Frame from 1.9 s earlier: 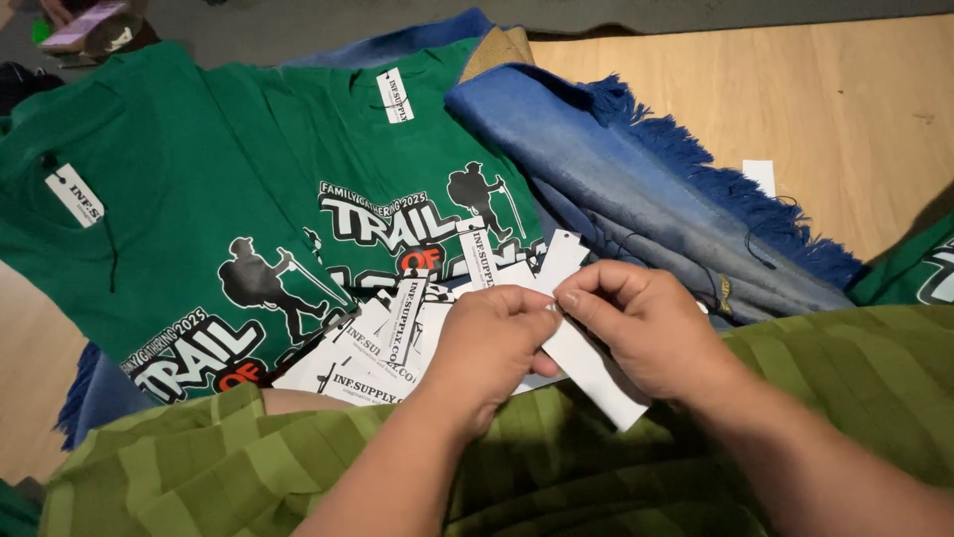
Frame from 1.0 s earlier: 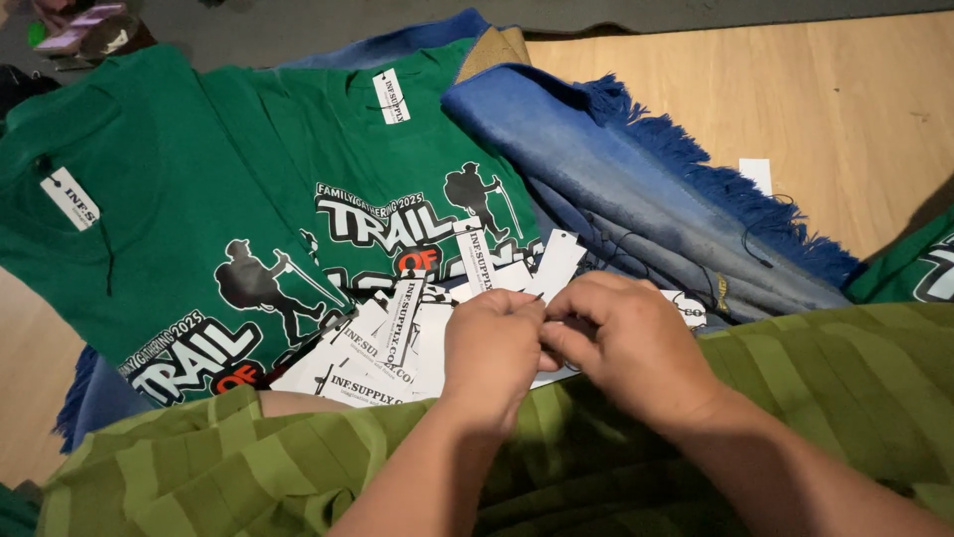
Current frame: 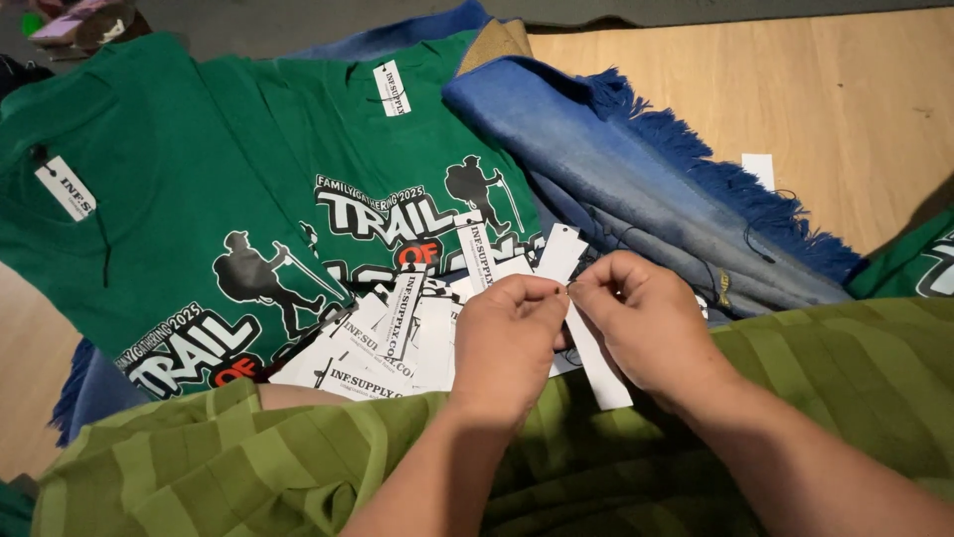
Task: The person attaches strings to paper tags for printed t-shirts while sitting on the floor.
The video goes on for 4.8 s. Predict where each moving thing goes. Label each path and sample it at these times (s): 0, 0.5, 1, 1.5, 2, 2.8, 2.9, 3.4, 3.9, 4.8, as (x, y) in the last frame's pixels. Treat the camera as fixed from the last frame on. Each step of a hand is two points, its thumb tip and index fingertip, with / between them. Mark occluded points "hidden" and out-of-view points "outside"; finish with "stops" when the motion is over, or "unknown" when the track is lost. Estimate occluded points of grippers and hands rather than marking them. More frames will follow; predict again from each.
white paper hang tag: (596, 354) (446, 339) (452, 333) stops
white paper hang tag: (558, 260) (558, 260) (558, 260) (558, 260) (558, 260) (558, 260) (558, 260) (558, 260) (572, 262) (581, 284)
thin black tag string: hidden hidden hidden (618, 294) (623, 302) (631, 315) (638, 304) hidden hidden hidden
left hand: (558, 301)/(565, 299) (423, 283)/(431, 280) (539, 332)/(545, 304) (577, 316)/(588, 301) (609, 315)/(627, 313) (585, 350)/(593, 346) (591, 342)/(599, 341) (570, 315)/(538, 282) (545, 288)/(547, 326) (624, 339)/(626, 345)
right hand: (583, 295)/(575, 300) (626, 298)/(625, 284) (636, 300)/(630, 297) (677, 276)/(655, 265) (614, 308)/(591, 269) (713, 234)/(712, 237) (691, 246)/(684, 246) (647, 335)/(650, 289) (644, 311)/(635, 318) (640, 362)/(600, 329)

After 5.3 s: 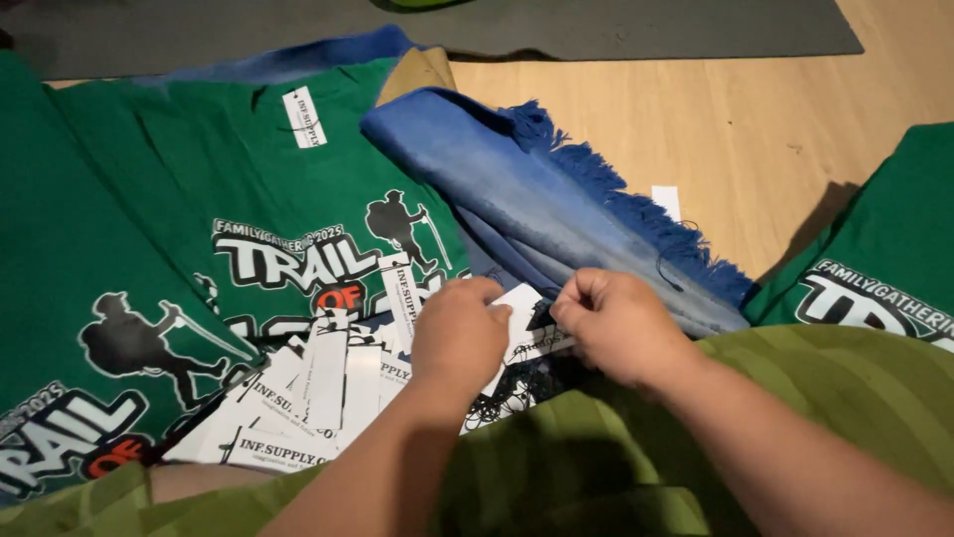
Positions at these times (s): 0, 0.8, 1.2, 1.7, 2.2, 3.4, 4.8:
white paper hang tag: (513, 321) (454, 271) (453, 244) (488, 253) (511, 272) (505, 296) (444, 376)
white paper hang tag: (534, 345) (491, 332) (471, 307) stops
thin black tag string: hidden (517, 331) (509, 319) (499, 303) (503, 308) (494, 337) (472, 334)
left hand: (501, 310)/(498, 299) (443, 298)/(437, 273) (445, 281)/(443, 269) (491, 298)/(488, 285) (489, 315)/(493, 301) (484, 333)/(460, 300) (430, 331)/(441, 317)
right hand: (563, 315)/(564, 327) (533, 327)/(526, 330) (483, 309)/(485, 314) (506, 316)/(514, 316) (519, 318)/(526, 328) (503, 325)/(504, 337) (491, 347)/(491, 349)

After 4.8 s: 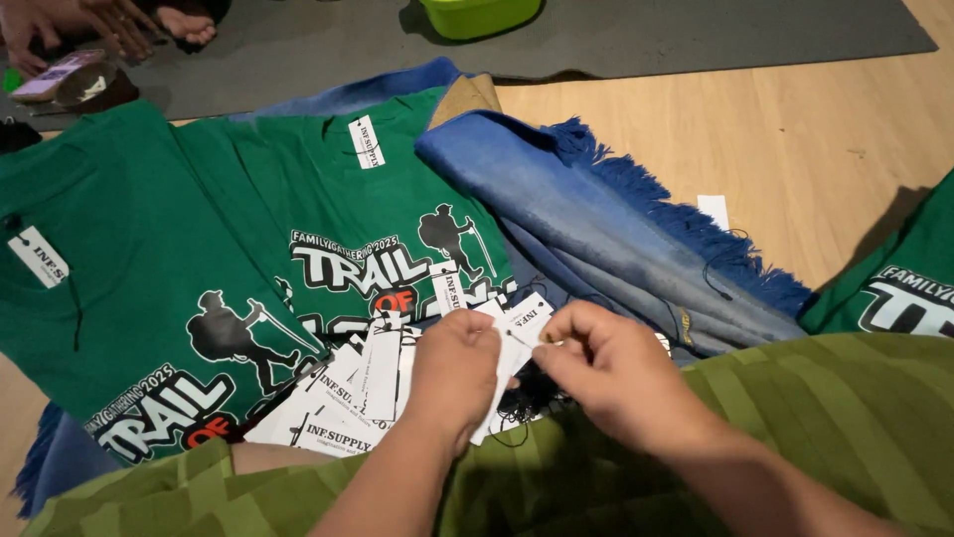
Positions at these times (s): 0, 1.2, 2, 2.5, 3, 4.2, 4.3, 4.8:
white paper hang tag: (501, 382) (520, 411) (514, 407) (516, 397) (530, 373) (521, 397) stops
left hand: (489, 340)/(500, 327) (525, 342)/(544, 344) (528, 345)/(535, 340) (515, 325)/(532, 326) (531, 334)/(546, 340) (526, 351)/(533, 330) (523, 349)/(532, 327) (519, 343)/(524, 326)

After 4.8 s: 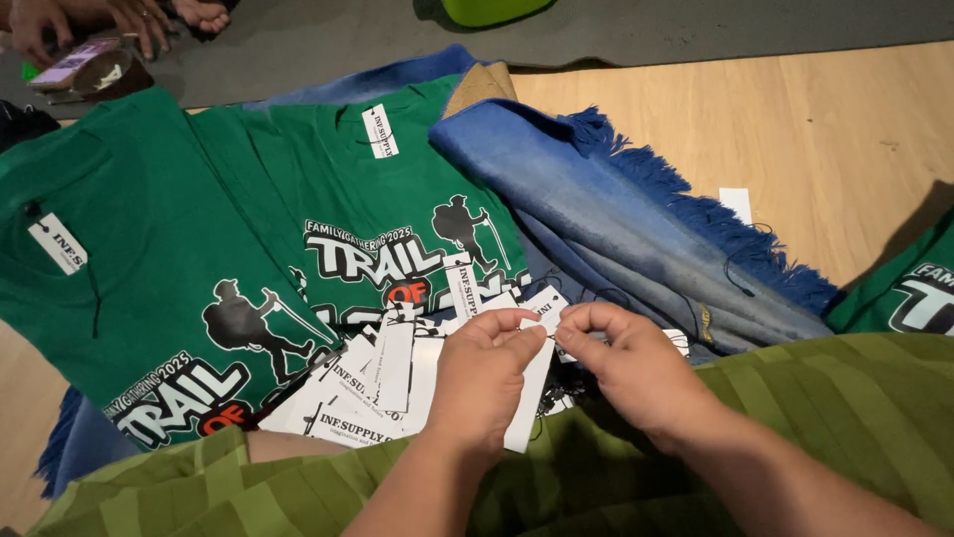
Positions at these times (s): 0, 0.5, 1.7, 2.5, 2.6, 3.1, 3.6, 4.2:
white paper hang tag: (529, 394) (530, 388) (539, 399) (535, 387) (535, 391) (539, 417) (539, 402) (553, 413)
left hand: (533, 336)/(537, 320) (529, 327)/(536, 312) (542, 331)/(553, 333) (533, 331)/(537, 313) (532, 334)/(533, 317) (555, 328)/(579, 336) (528, 339)/(537, 322) (535, 329)/(562, 341)
right hand: (567, 339)/(556, 341) (563, 332)/(557, 349) (562, 339)/(552, 345) (565, 331)/(561, 344) (564, 334)/(558, 343) (559, 339)/(550, 349) (565, 345)/(556, 355) (551, 353)/(552, 365)

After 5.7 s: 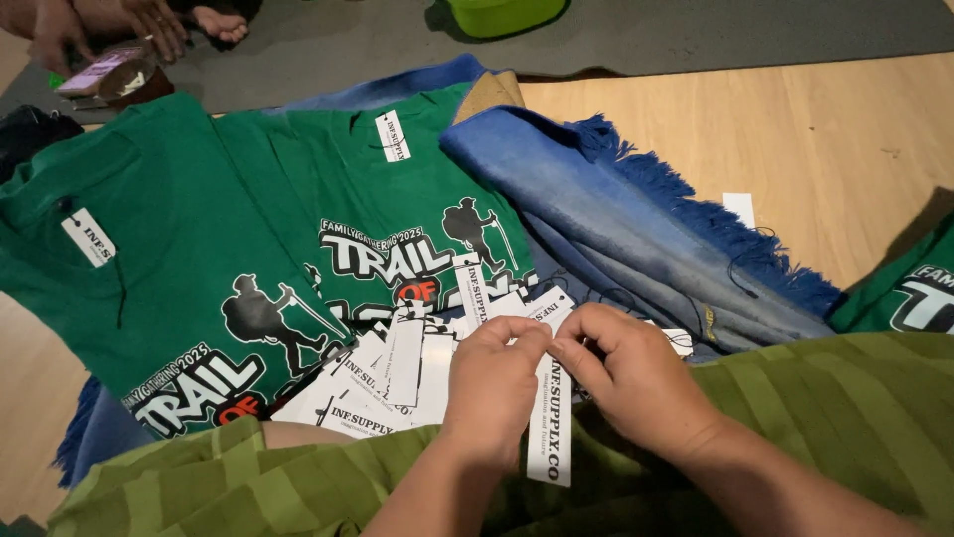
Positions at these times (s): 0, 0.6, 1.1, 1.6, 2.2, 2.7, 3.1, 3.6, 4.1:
white paper hang tag: (550, 418) (546, 419) (433, 387) (416, 397) stops
white paper hang tag: hidden hidden (520, 421) (520, 421) (524, 425) (527, 428) (528, 438) (525, 474) (516, 450)
left hand: (537, 336)/(550, 335) (553, 369)/(553, 373) (410, 350)/(403, 328) (557, 434)/(545, 368) (517, 380)/(546, 376) (540, 404)/(561, 392) (540, 415)/(565, 389) (545, 434)/(566, 424) (528, 398)/(540, 400)
right hand: (561, 349)/(566, 355) (574, 349)/(577, 359) (594, 400)/(583, 352) (578, 380)/(577, 374) (545, 427)/(555, 427) (517, 484)/(521, 486) (574, 414)/(555, 383) (568, 412)/(557, 408) (569, 387)/(557, 390)

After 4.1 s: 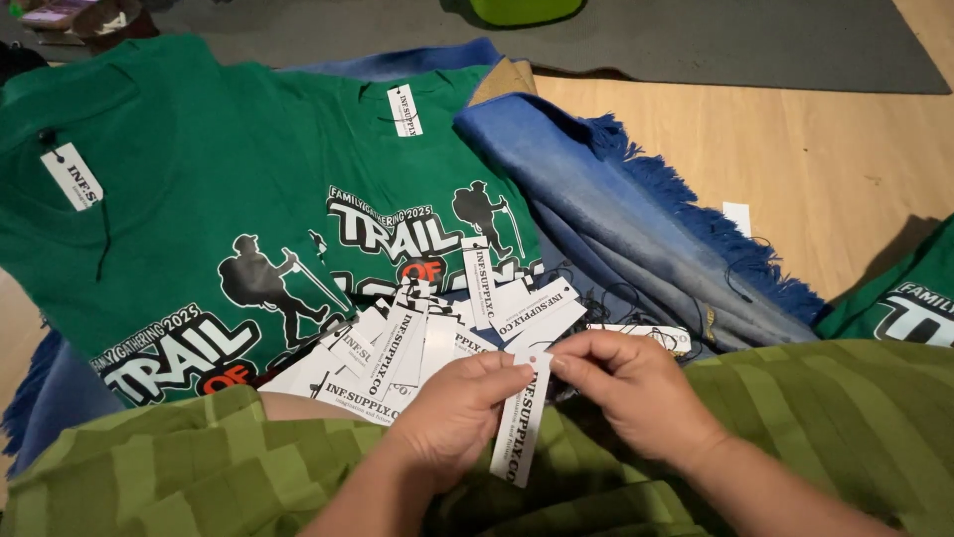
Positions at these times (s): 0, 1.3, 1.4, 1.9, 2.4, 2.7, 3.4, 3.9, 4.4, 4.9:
white paper hang tag: (520, 419) (507, 419) (507, 414) (534, 432) (531, 425) (533, 435) (552, 442) (510, 405) (507, 413) (527, 412)
thin black tag string: hidden (562, 348) (562, 343) (551, 363) (555, 369) (546, 371) (549, 368) (527, 352) stops
left hand: (522, 374)/(533, 378) (501, 381)/(512, 367) (496, 360)/(508, 371) (531, 371)/(550, 374) (535, 382)/(557, 380) (528, 376)/(539, 381) (531, 364)/(545, 365) (485, 376)/(503, 371) (515, 362)/(521, 358) (496, 338)/(491, 321)
right hand: (561, 366)/(549, 369) (574, 345)/(574, 360) (577, 344)/(572, 354) (563, 374)/(559, 338) (562, 373)/(568, 341) (552, 381)/(549, 352) (546, 384)/(554, 393) (557, 360)/(561, 369) (542, 386)/(535, 396) (548, 386)/(555, 399)

